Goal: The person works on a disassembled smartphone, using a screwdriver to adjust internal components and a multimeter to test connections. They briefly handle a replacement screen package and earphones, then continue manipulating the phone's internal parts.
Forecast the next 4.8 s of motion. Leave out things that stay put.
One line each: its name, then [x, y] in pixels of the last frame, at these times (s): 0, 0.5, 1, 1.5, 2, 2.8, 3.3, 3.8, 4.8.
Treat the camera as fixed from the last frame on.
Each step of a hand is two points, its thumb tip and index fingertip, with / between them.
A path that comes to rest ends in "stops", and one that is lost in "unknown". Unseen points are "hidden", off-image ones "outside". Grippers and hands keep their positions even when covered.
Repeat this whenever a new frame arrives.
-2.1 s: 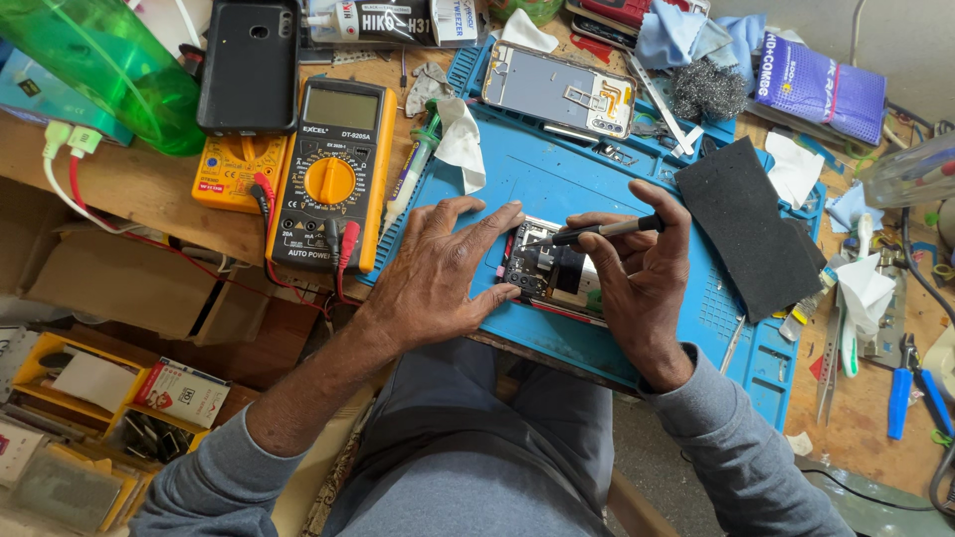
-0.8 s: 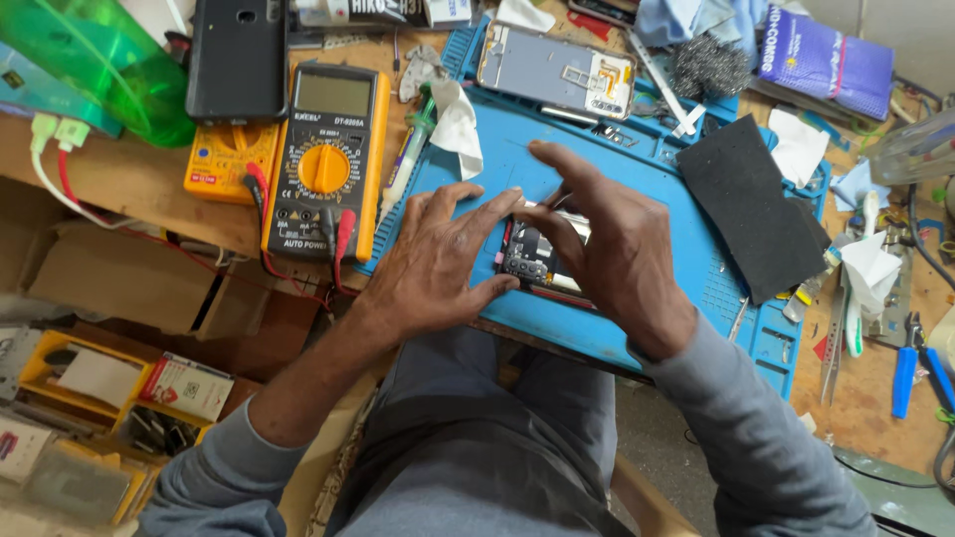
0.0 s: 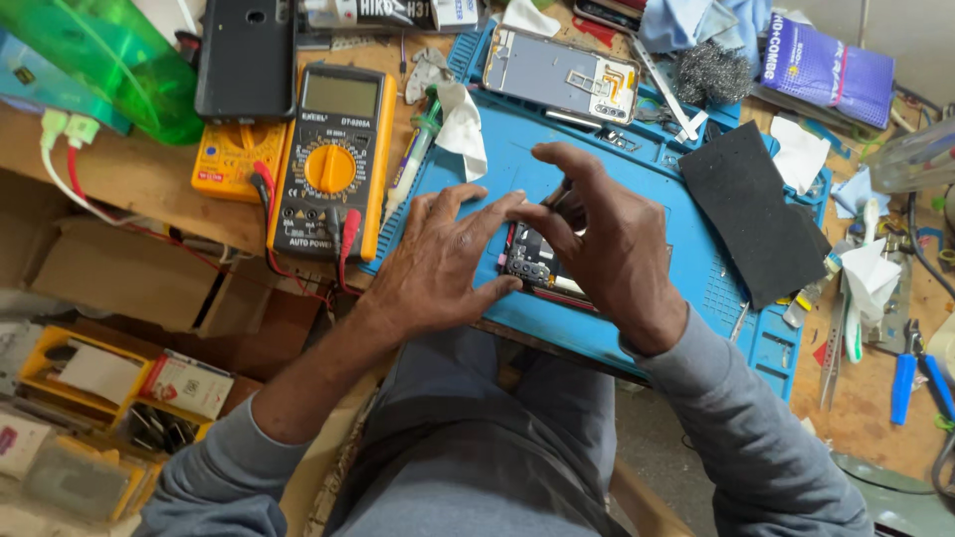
black precision screwdriver: [555, 197] [539, 210] [562, 194] [653, 40] [653, 55] [591, 214] [591, 217] stops
left hand: [515, 289]/[515, 190] [516, 287]/[516, 186] [519, 289]/[515, 191] [515, 282]/[507, 182] [508, 261]/[501, 172] [483, 249]/[504, 215] [490, 261]/[511, 245] [486, 259]/[508, 246] [503, 281]/[518, 218]
right hand: [523, 219]/[532, 148] [522, 234]/[525, 164] [556, 198]/[584, 143] [637, 43]/outside [649, 55]/outside [587, 213]/[625, 162] [588, 216]/[626, 163] [587, 222]/[630, 166] [579, 228]/[625, 174]

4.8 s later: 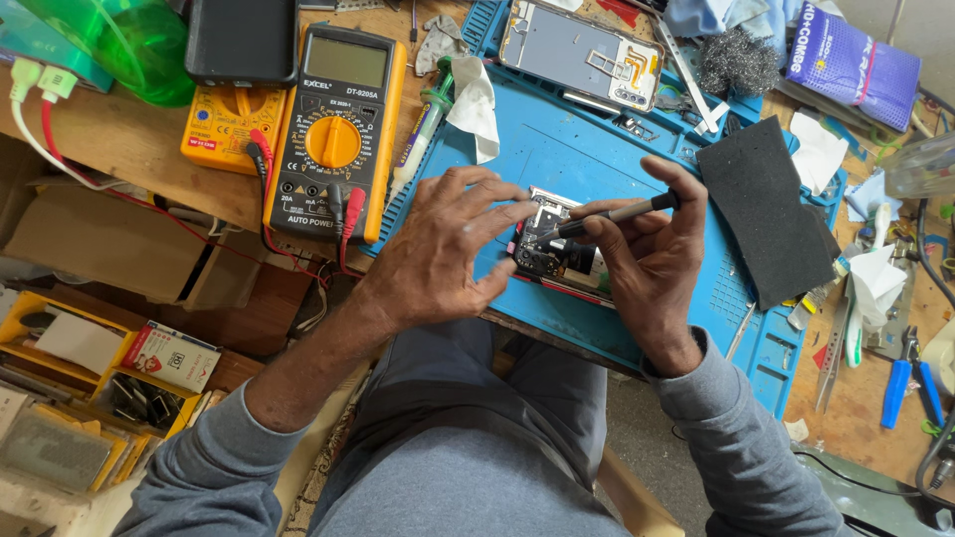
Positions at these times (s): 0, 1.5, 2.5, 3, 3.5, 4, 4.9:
black precision screwdriver: [609, 216] [560, 215] [743, 74] [701, 66] [688, 47] [697, 39] outside
left hand: [508, 271]/[529, 205] [518, 279]/[539, 217] [508, 259]/[522, 230] [512, 267]/[531, 228] [486, 238]/[497, 174] [479, 238]/[492, 175] [472, 232]/[482, 168]
right hand: [592, 220]/[646, 165] [536, 238]/[536, 168] [734, 70]/[832, 16] [694, 61]/[791, 10] [690, 46]/outside [695, 42]/outside outside

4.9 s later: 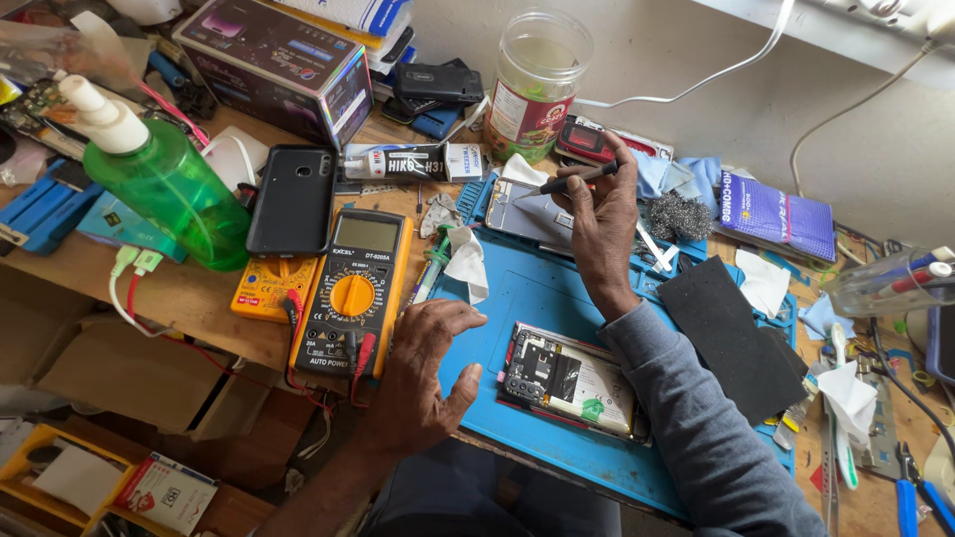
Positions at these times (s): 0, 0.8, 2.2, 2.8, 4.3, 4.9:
black precision screwdriver: [567, 182] [575, 206] [593, 342] [592, 352] [560, 380] [545, 375]
left hand: [476, 370]/[481, 319] [479, 368]/[483, 318] [487, 374]/[506, 359] [488, 376]/[507, 361] [493, 384]/[519, 364] [506, 402]/[510, 365]
right hand: [572, 178]/[605, 132] [582, 196]/[614, 153] [600, 336]/[619, 296] [595, 343]/[613, 304] [553, 390]/[558, 350] [540, 389]/[536, 336]

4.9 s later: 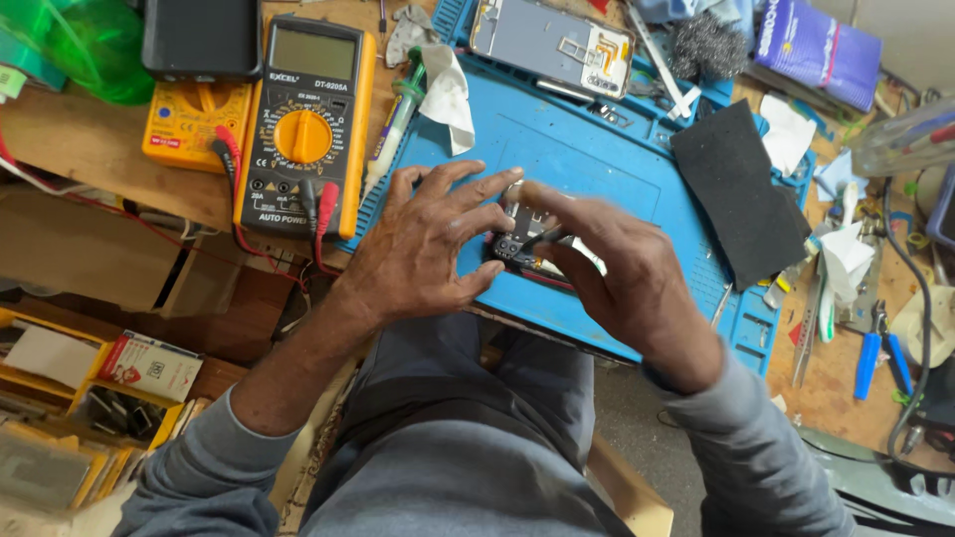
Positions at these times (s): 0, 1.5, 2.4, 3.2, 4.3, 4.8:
black precision screwdriver: [546, 236] [785, 191] [947, 96] [839, 108] [732, 148] [625, 161]
black foam sheet: [740, 192] [729, 177] [851, 181] stops
left hand: [495, 267]/[502, 226] [505, 270]/[519, 210] [517, 249]/[521, 200] [514, 251]/[518, 204] [506, 223]/[526, 190] [502, 227]/[519, 199]
right hand: [538, 252]/[539, 186] [729, 218]/[821, 150] outside/[922, 91] [799, 108]/[811, 95] [720, 144]/[820, 71] [600, 160]/[670, 91]

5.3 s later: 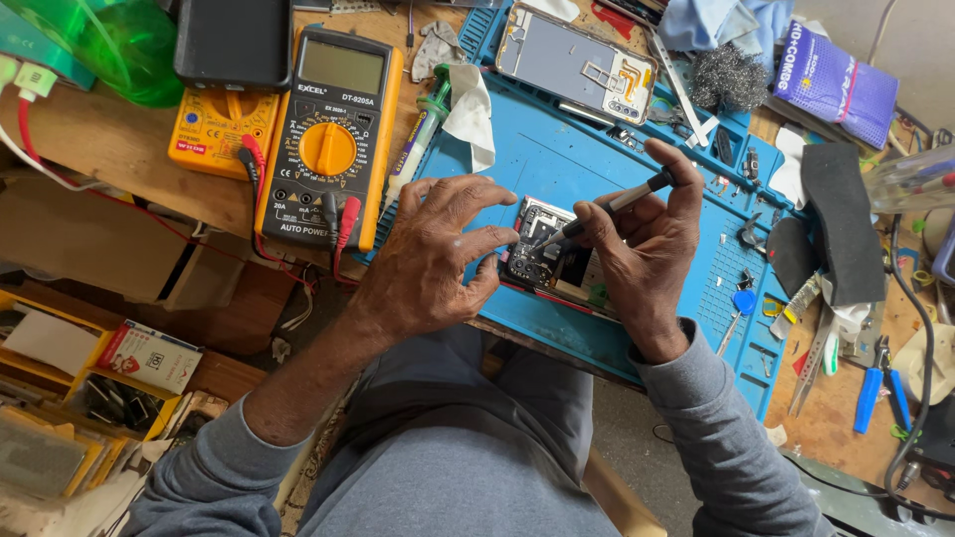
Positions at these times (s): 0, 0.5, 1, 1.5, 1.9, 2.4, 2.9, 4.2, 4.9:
black precision screwdriver: [604, 210] [602, 215] [572, 250] [563, 238] [544, 232] [567, 229] [725, 210] [798, 348] [798, 348]
opened smartphone body with exposed battery: [575, 261] [575, 261] [575, 261] [575, 261] [575, 261] [575, 261] [575, 261] [602, 287] [618, 284]
left hand: [494, 264]/[510, 241] [493, 266]/[510, 242] [492, 267]/[511, 249] [508, 282]/[526, 208] [515, 288]/[532, 209] [516, 287]/[531, 210] [513, 289]/[533, 201] [566, 228]/[580, 221] [590, 286]/[603, 272]
right hand: [581, 208]/[649, 147] [578, 216]/[649, 155] [536, 260]/[583, 219] [532, 245]/[556, 187] [544, 245]/[557, 198] [540, 244]/[559, 184] [674, 207]/[770, 144] [636, 289]/[614, 278] [642, 284]/[621, 270]

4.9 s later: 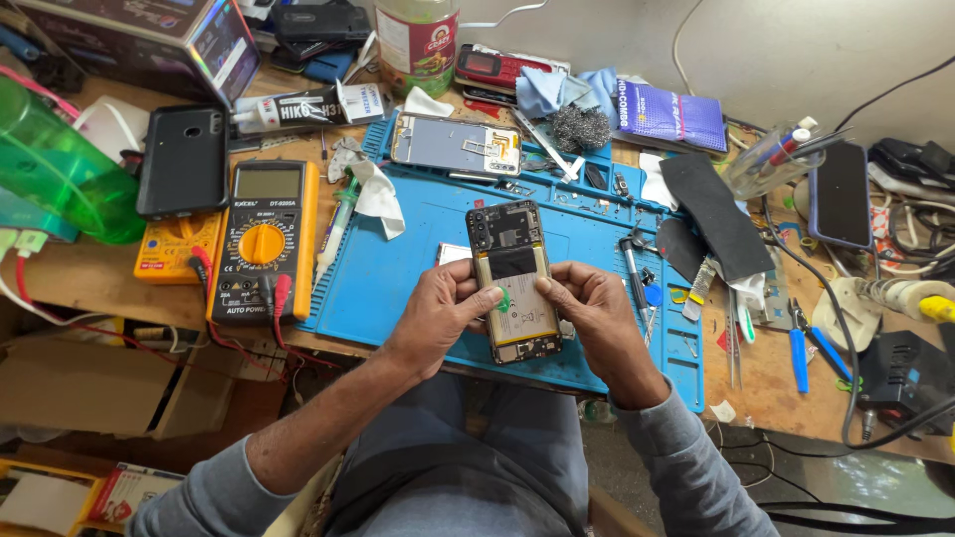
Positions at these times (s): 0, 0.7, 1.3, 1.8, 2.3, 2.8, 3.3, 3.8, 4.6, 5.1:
phone back cover with grey inner lining: [457, 145] [457, 145] [463, 149] [461, 193] [462, 197] [473, 209] [466, 213] [479, 235] [517, 194] hidden
small SIM card tray: [475, 146] [475, 146] [475, 146] [480, 201] [533, 264] stops
left hand: [499, 292]/[511, 281] [417, 202]/[426, 176] [418, 158]/[418, 174] [421, 223]/[420, 227] [417, 223]/[414, 234] [431, 245]/[425, 250] [420, 245]/[414, 252] [433, 274]/[432, 272] [477, 259]/[488, 244] [424, 213]/[413, 165]
right hand: [544, 283]/[531, 279] [525, 271]/[525, 264] [522, 162]/[523, 152] [489, 206]/[494, 198] [560, 241]/[561, 232] [477, 201]/[476, 196] [551, 211]/[556, 206] [534, 235]/[535, 227] [573, 239]/[555, 212] [522, 182]/[514, 171]

